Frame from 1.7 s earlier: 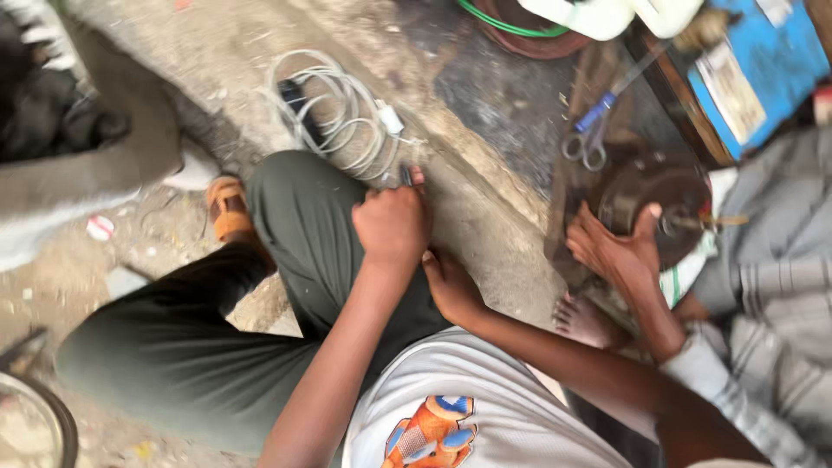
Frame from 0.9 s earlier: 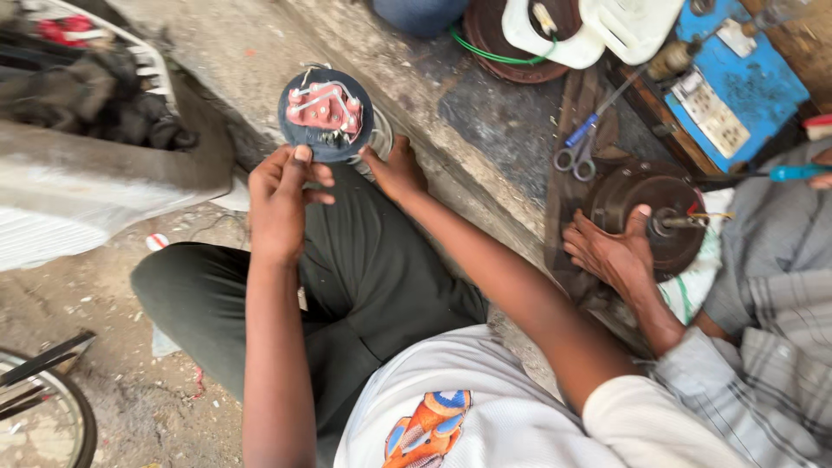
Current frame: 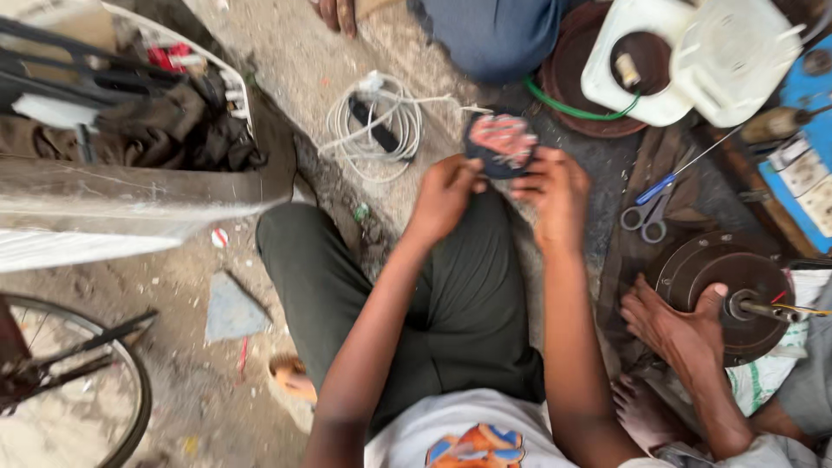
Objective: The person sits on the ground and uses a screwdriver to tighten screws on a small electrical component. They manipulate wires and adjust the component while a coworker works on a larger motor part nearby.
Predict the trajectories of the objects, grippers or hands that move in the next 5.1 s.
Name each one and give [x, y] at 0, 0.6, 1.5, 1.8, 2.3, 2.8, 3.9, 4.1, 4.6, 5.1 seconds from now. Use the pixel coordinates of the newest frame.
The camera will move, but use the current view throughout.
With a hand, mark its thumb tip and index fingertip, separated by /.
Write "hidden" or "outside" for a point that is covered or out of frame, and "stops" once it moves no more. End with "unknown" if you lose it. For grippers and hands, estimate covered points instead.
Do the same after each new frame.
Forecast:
round black component with pink terminal block: [501, 142] [542, 130] stops
small dark blue screwdriver: [676, 173] [676, 173] [676, 173] [676, 173] [676, 173] [675, 165] [460, 201] [456, 206] [465, 191] [629, 150]
left hand: [476, 168]/[480, 185] [538, 184]/[539, 197] [439, 203]/[444, 212] [450, 195]/[449, 202] [436, 258]/[447, 265] [398, 215]/[413, 217] [441, 156]/[443, 158] [434, 149]/[435, 152] [404, 131]/[412, 140] [493, 162]/[478, 158]
right hand: [556, 166]/[539, 163] [599, 147]/[601, 140] [573, 160]/[562, 161] [588, 174]/[577, 169] [676, 170]/[685, 161] [650, 167]/[643, 162] [458, 208]/[452, 202] [451, 205]/[447, 197] [475, 210]/[484, 193] [635, 133]/[639, 131]

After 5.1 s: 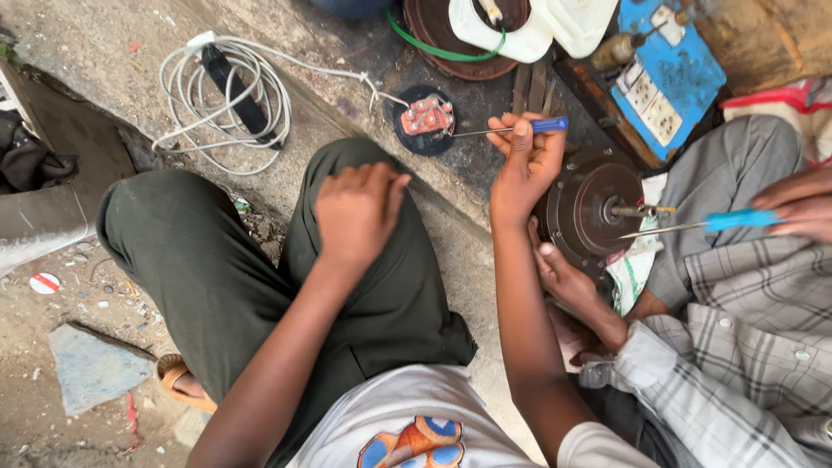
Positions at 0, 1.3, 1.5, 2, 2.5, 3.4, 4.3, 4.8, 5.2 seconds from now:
small dark blue screwdriver: [520, 127] [494, 107] [493, 111] [499, 109] [495, 110] [478, 134] [516, 118] stops
yellow tester screwdriver: outside outside outside outside outside outside outside [737, 315] [576, 189]
left hand: [404, 177]/[388, 177] [425, 145]/[405, 134] [422, 144]/[402, 129] [405, 145]/[401, 135] [402, 147]/[398, 132] [438, 152]/[413, 141] outside outside [524, 164]/[517, 164]
right hand: [528, 120]/[529, 114] [473, 94]/[476, 99] [467, 100]/[470, 98] [475, 104]/[473, 90] [466, 107]/[459, 102] [497, 170]/[520, 130] [458, 235]/[466, 223] [457, 227]/[463, 217] [510, 246]/[502, 239]

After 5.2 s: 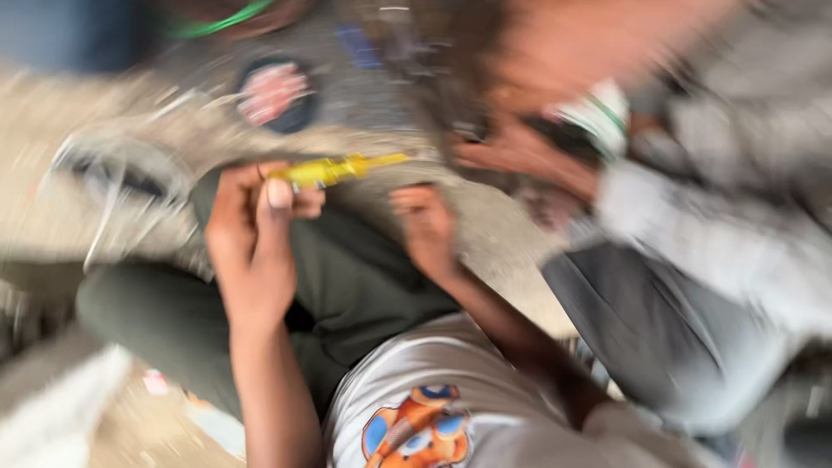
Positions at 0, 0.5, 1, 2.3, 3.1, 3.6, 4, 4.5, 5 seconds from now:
round black component with pink terminal block: [276, 94] [276, 94] [289, 110] [293, 116] [294, 118] [293, 120] [295, 120] [295, 119] [284, 121]
yellow tester screwdriver: [335, 169] [239, 149] [290, 90] [295, 88] [290, 91] [286, 92] [256, 107] [273, 107] [262, 108]
left hand: [275, 178]/[284, 171] [227, 164]/[195, 154] [253, 171]/[235, 173] [252, 173]/[229, 167] [252, 172]/[230, 168] [252, 174]/[229, 169] [246, 171]/[227, 167] [247, 187]/[228, 173] [229, 168]/[211, 162]
right hand: [405, 204]/[395, 201] [250, 159]/[226, 138] [287, 96]/[291, 67] [286, 84]/[298, 69] [280, 89]/[294, 75] [277, 90]/[290, 77] [236, 111]/[243, 88] [255, 102]/[264, 86] [241, 106]/[253, 97]

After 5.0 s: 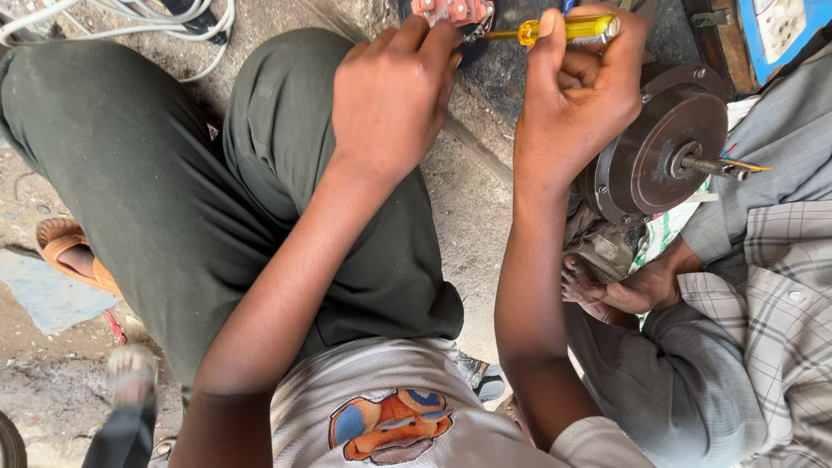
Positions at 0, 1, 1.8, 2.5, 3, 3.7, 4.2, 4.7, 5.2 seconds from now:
round black component with pink terminal block: [450, 16] [408, 13] [394, 5] outside outside outside [400, 13] outside outside
yellow tester screwdriver: [549, 31] [492, 44] [497, 38] [518, 55] [494, 54] [494, 66] [464, 20] [447, 4] outside
left hand: [452, 58]/[446, 39] [421, 72]/outside [404, 67]/outside [405, 59]/outside [408, 57]/outside [408, 53]/outside [369, 42]/[346, 2] [354, 30]/[332, 5] [360, 32]/[329, 5]
right hand: [548, 18]/[572, 22] [489, 31]/[499, 40] [502, 42]/[507, 47] [535, 65]/[516, 25] [506, 58]/[493, 27] [505, 66]/[494, 40] [475, 12]/[506, 32] [460, 7]/[480, 6] [452, 13]/outside

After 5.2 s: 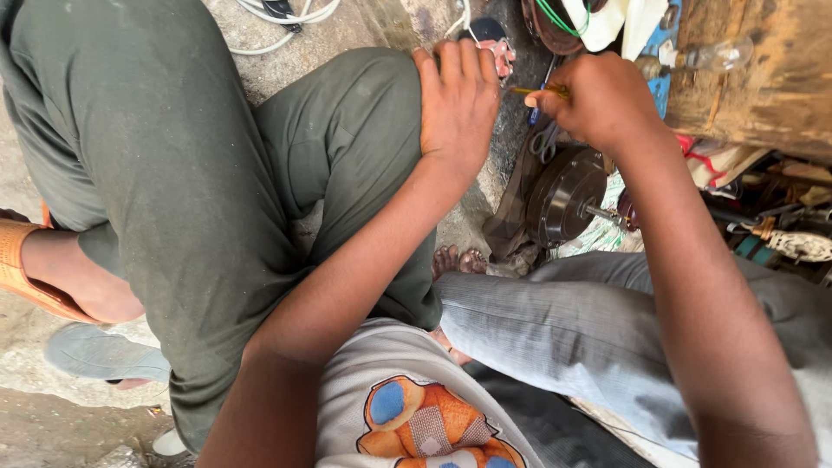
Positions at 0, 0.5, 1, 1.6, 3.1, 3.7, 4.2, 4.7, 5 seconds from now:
round black component with pink terminal block: [494, 52] [503, 51] [499, 58] [501, 55] [495, 71] [514, 73] [526, 79] stops
yellow tester screwdriver: [539, 91] [534, 87] [527, 97] [528, 86] [518, 103] [546, 125] [544, 118] [531, 112] [528, 115]
left hand: [472, 88]/[464, 61] [476, 83]/[471, 56] [465, 97]/[466, 60] [477, 83]/[473, 55] [464, 104]/[463, 63] [476, 108]/[483, 61] [499, 124]/[500, 65] stops
right hand: [533, 107]/[553, 97] [541, 108]/[555, 88] [558, 113]/[547, 99] [548, 103]/[528, 91] [566, 117]/[527, 92] [545, 139]/[554, 137] [528, 117]/[539, 101] [512, 115]/[525, 110] [514, 114]/[531, 110]

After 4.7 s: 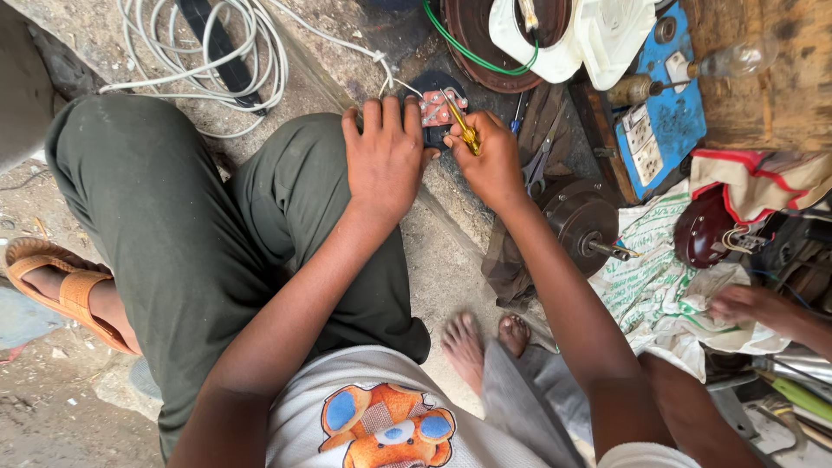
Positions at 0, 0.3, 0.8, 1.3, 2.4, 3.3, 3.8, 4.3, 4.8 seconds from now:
yellow tester screwdriver: [465, 130] [463, 134] [487, 168] [484, 179] [500, 158] [514, 169] [480, 118] [479, 112] [515, 130]
left hand: [433, 153]/[409, 98] [433, 154]/[410, 100] [442, 154]/[418, 95] [449, 145]/[452, 117] [445, 139]/[443, 119] [445, 137]/[442, 114] stops
right hand: [449, 138]/[459, 130] [450, 137]/[464, 128] [478, 175]/[492, 164] [480, 188]/[490, 184] [502, 155]/[503, 151] [524, 152]/[516, 155] [460, 111]/[456, 118] [455, 110]/[456, 122] [539, 109]/[518, 111]

